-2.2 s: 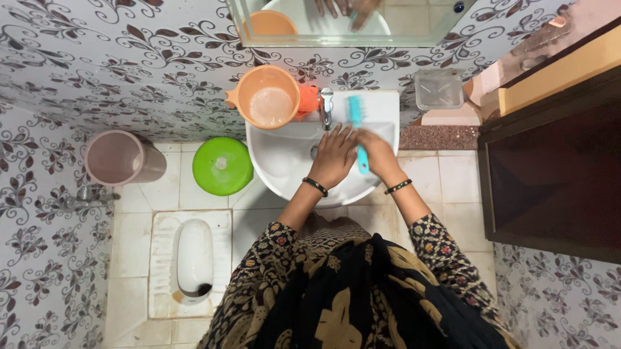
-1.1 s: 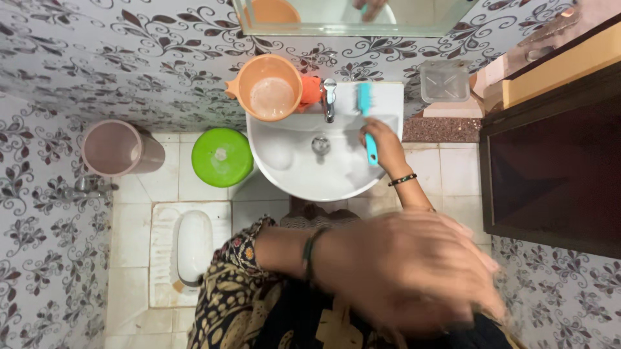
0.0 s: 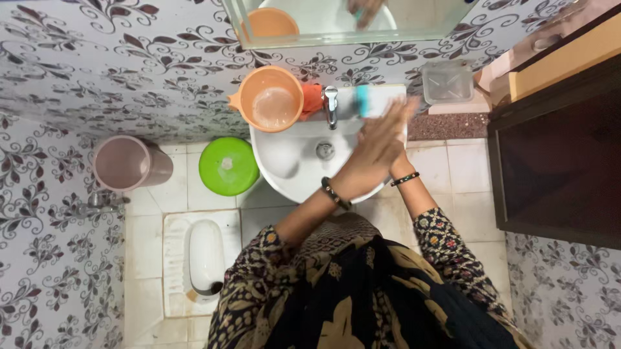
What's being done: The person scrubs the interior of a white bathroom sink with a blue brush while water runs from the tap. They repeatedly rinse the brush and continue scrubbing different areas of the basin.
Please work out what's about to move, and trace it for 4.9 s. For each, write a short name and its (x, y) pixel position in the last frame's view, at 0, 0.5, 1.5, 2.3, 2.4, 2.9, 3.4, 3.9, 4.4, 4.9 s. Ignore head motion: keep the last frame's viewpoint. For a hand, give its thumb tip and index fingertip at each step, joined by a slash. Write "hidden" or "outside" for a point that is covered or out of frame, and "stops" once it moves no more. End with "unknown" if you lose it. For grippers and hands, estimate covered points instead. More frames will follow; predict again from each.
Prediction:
blue scrub brush: (367, 123) (364, 136) (386, 117) (367, 135) (390, 126) (357, 168) (327, 175) (339, 162) (336, 179) (346, 166)
left hand: (404, 149)/(409, 111) (379, 144)/(374, 116) (369, 145)/(365, 121) (369, 147)/(365, 124) (369, 150)/(365, 126) (325, 153)/(316, 134) (303, 167)/(294, 148) (299, 172)/(298, 148) (307, 172)/(301, 150) (308, 173)/(307, 153)
right hand: (359, 138)/(359, 122) (369, 145)/(365, 133) (373, 137)/(375, 129) (370, 145)/(368, 136) (375, 142)/(377, 134) (359, 179)/(357, 174) (337, 185)/(328, 180) (336, 174)/(335, 170) (337, 189)/(339, 184) (341, 178)/(340, 175)

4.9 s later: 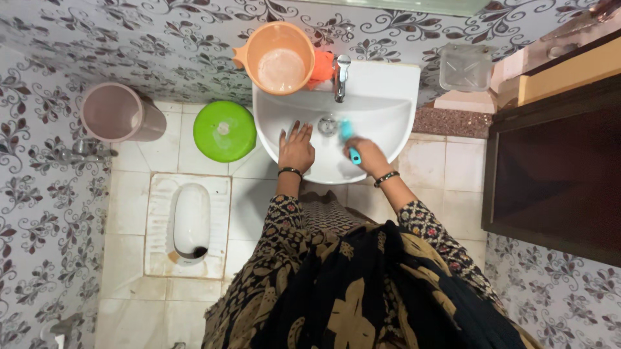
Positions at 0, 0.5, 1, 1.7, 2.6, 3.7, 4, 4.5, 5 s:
blue scrub brush: (350, 142) (345, 147) (323, 151) (317, 149) (325, 140) (335, 144) (342, 155) (359, 145) (358, 151)
left hand: (309, 146)/(310, 126) (313, 148)/(305, 123) (305, 141)/(304, 119) (305, 142)/(303, 119) (305, 139)/(301, 116) (304, 141)/(303, 119) (306, 141)/(306, 120) stops
right hand: (343, 155)/(343, 152) (344, 159)/(342, 154) (322, 158)/(317, 150) (318, 153)/(312, 145) (325, 144)/(319, 144) (331, 148)/(329, 146) (344, 160)/(341, 156) (353, 157)/(353, 154) (355, 160)/(355, 156)

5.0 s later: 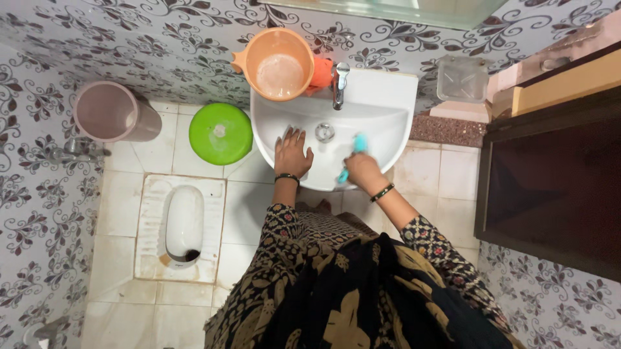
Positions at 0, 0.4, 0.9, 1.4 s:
blue scrub brush: (352, 159) (340, 166) (331, 159) (314, 158)
right hand: (349, 167)/(349, 164) (342, 173)/(340, 170) (335, 170)/(331, 166) (322, 165)/(314, 161)

